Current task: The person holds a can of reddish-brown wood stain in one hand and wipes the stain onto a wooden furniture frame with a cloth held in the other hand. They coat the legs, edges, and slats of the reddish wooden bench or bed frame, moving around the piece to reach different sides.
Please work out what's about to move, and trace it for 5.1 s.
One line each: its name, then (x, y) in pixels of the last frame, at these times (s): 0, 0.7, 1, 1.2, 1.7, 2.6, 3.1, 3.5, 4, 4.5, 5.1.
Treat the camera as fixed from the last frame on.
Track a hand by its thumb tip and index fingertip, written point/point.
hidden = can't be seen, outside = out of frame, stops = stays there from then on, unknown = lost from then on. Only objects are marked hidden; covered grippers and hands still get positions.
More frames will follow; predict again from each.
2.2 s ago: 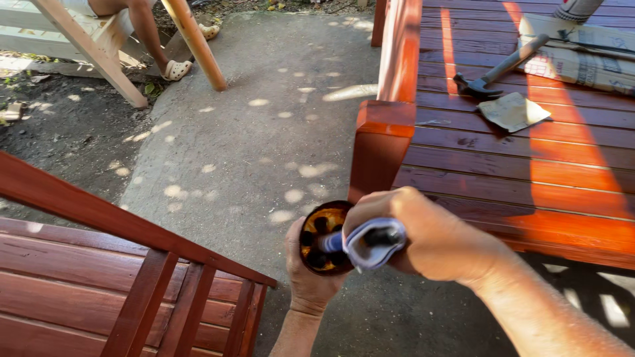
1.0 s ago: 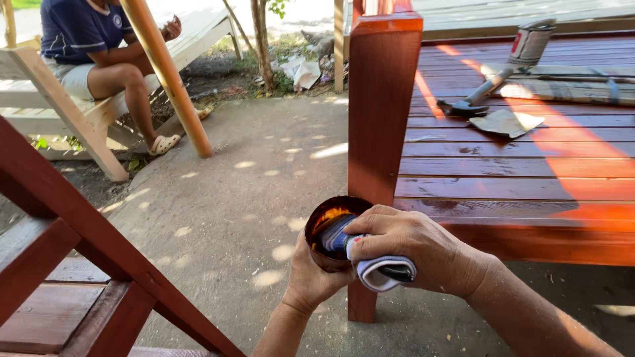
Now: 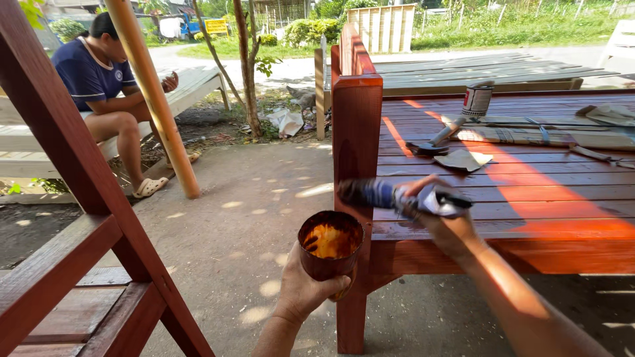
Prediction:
small open can of wood stain: (330, 245) (320, 198) (305, 148) (299, 149) (296, 155) (299, 144) (288, 149) (283, 182) (286, 201) (297, 209) (281, 216)
rolled blue and white cloth: (405, 197) (400, 91) (417, 56) (422, 78) (410, 120) (408, 156) (402, 110) (377, 223) (381, 188) (384, 259) (377, 231)
left hand: (346, 279)/(325, 237) (336, 233)/(312, 192) (326, 181)/(294, 147) (321, 181)/(290, 152) (321, 187)/(286, 157) (326, 174)/(289, 145) (319, 172)/(280, 150) (314, 205)/(272, 184) (316, 223)/(277, 206) (326, 232)/(287, 212) (311, 238)/(269, 223)
right hand: (402, 205)/(408, 195) (392, 80)/(405, 64) (410, 41)/(427, 23) (427, 75)/(439, 59) (407, 122)/(415, 111) (406, 161)/(412, 154) (393, 115)/(403, 104) (376, 234)/(376, 223) (375, 188)/(375, 183) (378, 271)/(375, 259) (367, 242)/(369, 226)

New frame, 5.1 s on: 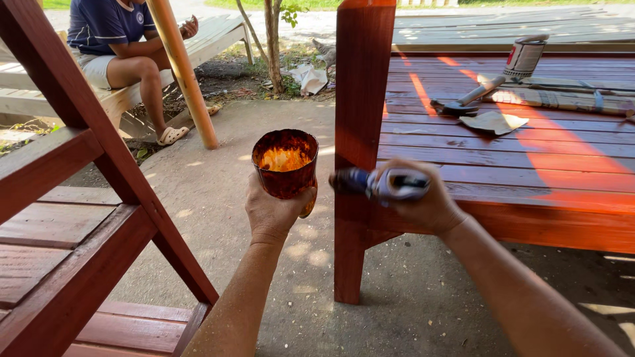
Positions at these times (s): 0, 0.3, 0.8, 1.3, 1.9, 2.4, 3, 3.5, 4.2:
small open can of wood stain: (285, 164) (290, 182) (300, 194) (304, 205) (297, 211) (307, 227) (296, 233) (303, 230) (294, 236)
rolled blue and white cloth: (379, 183) (357, 255) (390, 202) (359, 275) (355, 260) (347, 278) (348, 290) (365, 270) (355, 303)
left hand: (314, 189)/(273, 170) (319, 204)/(279, 188) (323, 215)/(288, 197) (326, 228)/(291, 204) (320, 229)/(286, 208) (325, 247)/(289, 223) (314, 252)/(277, 231) (322, 252)/(289, 231) (313, 256)/(277, 234)
right hand: (368, 195)/(371, 177) (355, 260)/(353, 254) (390, 221)/(388, 205) (355, 276)/(354, 274) (352, 269)/(349, 260) (341, 283)/(341, 275) (347, 297)/(343, 286) (362, 276)/(360, 268) (359, 309)/(352, 303)

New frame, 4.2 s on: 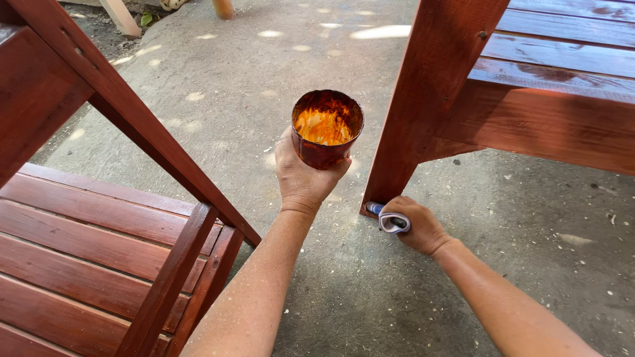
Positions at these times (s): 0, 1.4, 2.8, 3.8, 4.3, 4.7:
small open can of wood stain: (326, 129) (340, 141) (372, 146) (323, 149) (326, 143) (313, 153)
rolled blue and white cloth: (387, 217) (384, 229) (416, 164) (400, 187) (400, 198) (379, 212)
left hand: (349, 158)/(304, 124) (355, 172)/(316, 139) (387, 187)/(359, 138) (346, 175)/(311, 140) (348, 172)/(315, 136) (335, 180)/(307, 148)
right hand: (390, 224)/(385, 216) (390, 234)/(381, 226) (418, 185)/(410, 163) (389, 194)/(391, 182) (394, 208)/(394, 194) (379, 223)/(376, 208)

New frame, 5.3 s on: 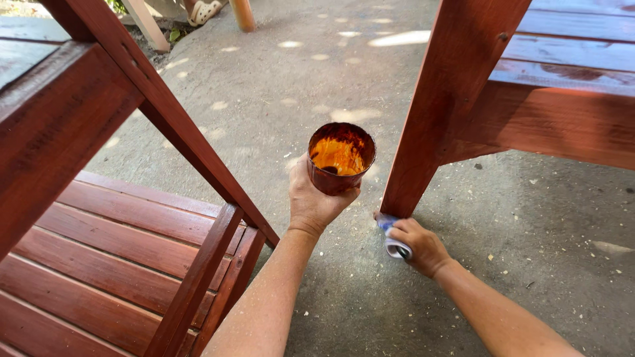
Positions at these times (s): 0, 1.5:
small open can of wood stain: (340, 159) (333, 136)
rolled blue and white cloth: (393, 235) (425, 226)
left hand: (359, 184)/(328, 153) (356, 162)/(320, 134)
right hand: (394, 244)/(390, 234) (421, 251)/(424, 237)

